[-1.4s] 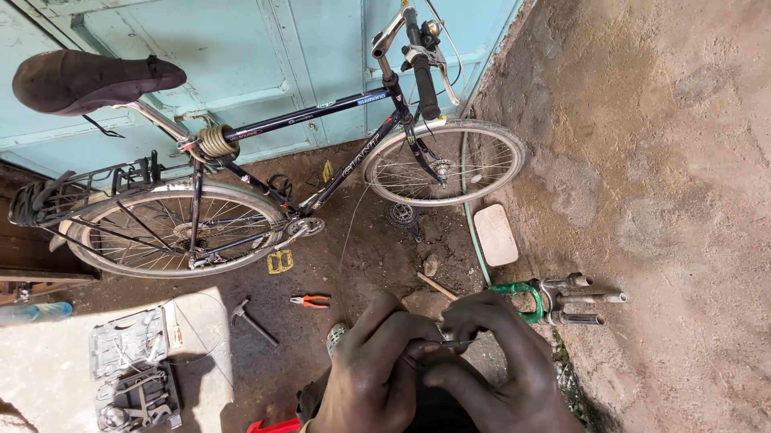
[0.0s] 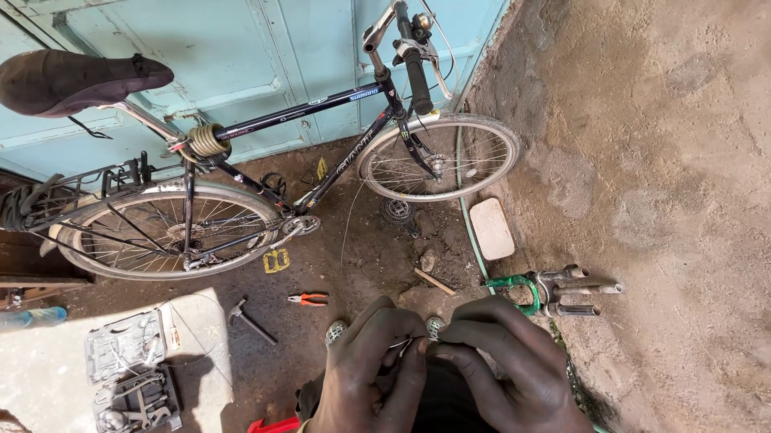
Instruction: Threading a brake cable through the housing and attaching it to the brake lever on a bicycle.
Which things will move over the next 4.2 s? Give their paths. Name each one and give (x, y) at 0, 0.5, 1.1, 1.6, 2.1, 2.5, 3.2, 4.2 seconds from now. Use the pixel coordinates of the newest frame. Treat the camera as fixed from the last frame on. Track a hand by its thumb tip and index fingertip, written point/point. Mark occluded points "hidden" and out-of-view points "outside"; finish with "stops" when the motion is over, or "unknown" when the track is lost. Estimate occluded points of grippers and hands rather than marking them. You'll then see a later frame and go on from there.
thin steel brake cable: (434, 343) (431, 344) (429, 345) (442, 336) (457, 337) (497, 358) (528, 324) (328, 321)
short silver cable housing tube: (404, 344) (403, 347) (403, 349) (404, 336) hidden hidden (430, 290) hidden
left hand: (421, 344)/(425, 344) (431, 353)/(437, 345) (422, 346)/(425, 347) (424, 336)/(430, 335) (428, 341)/(445, 332) (387, 319)/(390, 321) (422, 284)/(428, 280) (331, 255)/(328, 260)
right hand: (437, 346)/(442, 334) (451, 336)/(458, 394) (432, 346)/(441, 352) (456, 344)/(452, 329) (477, 332)/(474, 349) (714, 385)/(687, 393) (603, 338)/(607, 316) (352, 336)/(346, 314)

